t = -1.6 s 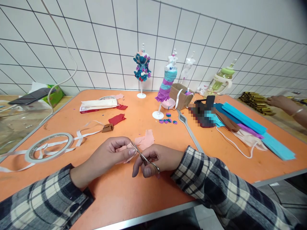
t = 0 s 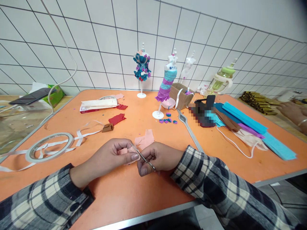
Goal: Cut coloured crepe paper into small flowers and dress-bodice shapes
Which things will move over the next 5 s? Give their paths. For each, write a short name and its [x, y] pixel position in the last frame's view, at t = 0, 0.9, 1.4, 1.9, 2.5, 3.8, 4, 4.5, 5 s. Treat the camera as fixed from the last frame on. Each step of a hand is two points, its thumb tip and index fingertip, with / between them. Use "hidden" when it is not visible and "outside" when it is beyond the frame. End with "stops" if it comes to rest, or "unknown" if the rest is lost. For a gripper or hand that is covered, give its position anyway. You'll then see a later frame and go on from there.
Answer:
small metal scissors: [143, 158] [147, 141] [150, 134] [149, 138] [159, 126] [145, 155] stops
pink crepe paper strip: [130, 152] [131, 149] [125, 143] [133, 146] [135, 136] [131, 140] [131, 141] [129, 144] [129, 143]
left hand: [140, 159]/[135, 160] [136, 145]/[137, 154] [130, 139]/[133, 130] [141, 148]/[138, 136] [132, 143]/[133, 136] [134, 142]/[134, 127] [135, 145]/[139, 134] [135, 147]/[133, 148] [136, 147]/[133, 149]
right hand: [137, 183]/[140, 173] [136, 155]/[136, 146] [149, 142]/[146, 132] [138, 149]/[137, 141] [147, 131]/[146, 128] [134, 171]/[137, 168] [134, 173]/[136, 170] [137, 176]/[133, 175] [137, 175]/[135, 173]

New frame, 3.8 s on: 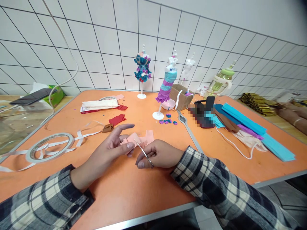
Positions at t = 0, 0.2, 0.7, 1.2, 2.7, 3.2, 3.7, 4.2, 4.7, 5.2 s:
pink crepe paper strip: [132, 141] [131, 141] [130, 144] [129, 143] [130, 144] [125, 149] [124, 146] [125, 148] stops
left hand: [134, 143]/[134, 128] [136, 145]/[139, 134] [136, 147]/[133, 148] [137, 147]/[133, 149] [136, 144]/[136, 146] [130, 135]/[137, 141] [137, 146]/[135, 150] [138, 148]/[134, 153] [137, 148]/[137, 149] [137, 151]/[134, 154]
right hand: [134, 171]/[137, 168] [135, 173]/[136, 170] [137, 176]/[134, 175] [137, 175]/[136, 174] [137, 170]/[136, 170] [138, 174]/[134, 173] [138, 172]/[133, 170] [138, 173]/[134, 175] [138, 172]/[136, 174] [138, 176]/[136, 177]

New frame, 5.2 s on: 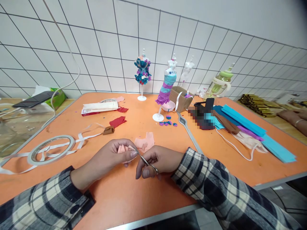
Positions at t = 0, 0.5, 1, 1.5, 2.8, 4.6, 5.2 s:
small metal scissors: [145, 160] [145, 159] [145, 160] [145, 159] [151, 140] [149, 139] [159, 128]
brown crepe paper strip: [109, 130] [109, 130] [109, 130] [109, 130] [109, 130] [107, 131] [115, 123]
small pink crepe paper cutout: hidden hidden hidden hidden [140, 144] [142, 130] [142, 129]
left hand: [138, 153]/[135, 156] [137, 151]/[138, 152] [141, 154]/[136, 158] [140, 153]/[135, 159] [137, 144]/[141, 147] [108, 132]/[111, 131] [110, 124]/[111, 125]
right hand: [139, 178]/[136, 179] [138, 180]/[136, 177] [139, 177]/[133, 178] [136, 177]/[135, 176] [139, 149]/[136, 139] [148, 148]/[143, 135] [150, 134]/[150, 131]

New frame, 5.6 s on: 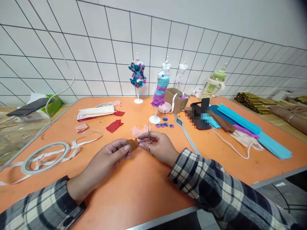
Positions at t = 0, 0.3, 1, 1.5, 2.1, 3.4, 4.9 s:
small metal scissors: [149, 139] [145, 143] [147, 141] [142, 147] [146, 147] [141, 165] [139, 167]
brown crepe paper strip: [133, 144] [134, 149] [132, 153] [132, 150] [133, 152] [129, 142] [127, 155]
left hand: [130, 148]/[132, 146] [134, 153]/[134, 150] [122, 154]/[126, 159] [135, 162]/[136, 144] [135, 153]/[132, 162] [128, 147]/[128, 139] [132, 160]/[130, 164]
right hand: [136, 147]/[137, 140] [134, 154]/[136, 148] [135, 149]/[134, 150] [138, 155]/[132, 146] [139, 150]/[136, 143] [131, 184]/[132, 178] [133, 191]/[130, 189]

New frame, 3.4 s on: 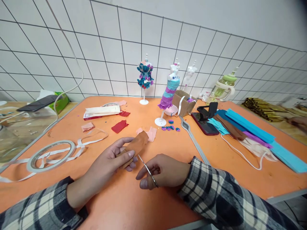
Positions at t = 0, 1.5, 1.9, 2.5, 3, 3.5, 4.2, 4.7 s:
brown crepe paper strip: [137, 145] [136, 159] [135, 159] [136, 159] [136, 159] [135, 161] stops
left hand: [136, 150]/[134, 141] [140, 164]/[137, 168] [140, 163]/[138, 167] [141, 165]/[137, 172] [141, 168]/[137, 173] [141, 169]/[138, 174] [142, 170]/[138, 175] [143, 169]/[142, 174]
right hand: [138, 190]/[137, 182] [141, 199]/[136, 195] [141, 197]/[140, 194] [142, 203]/[139, 195] [141, 205]/[141, 193] [139, 199]/[139, 191] [139, 195]/[143, 191] [138, 190]/[142, 187]

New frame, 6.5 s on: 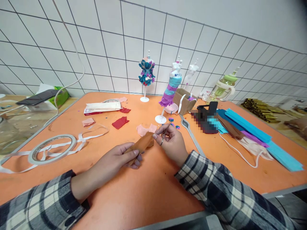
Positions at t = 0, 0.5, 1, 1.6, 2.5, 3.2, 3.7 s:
small metal scissors: [163, 134] [151, 157] [148, 162] [147, 163] [148, 167] stops
brown crepe paper strip: [142, 144] [131, 137] [135, 145] [136, 145] [140, 153] [134, 154] [130, 155]
left hand: [142, 151]/[142, 156] [133, 141]/[131, 144] [141, 150]/[138, 150] [138, 151]/[133, 128] [140, 153]/[137, 160] [142, 158]/[141, 157] [142, 160]/[138, 165]
right hand: [153, 136]/[157, 135] [141, 171]/[138, 164] [138, 183]/[138, 176] [139, 183]/[137, 180] [144, 187]/[132, 186] [145, 191]/[134, 186] [145, 192]/[137, 187]

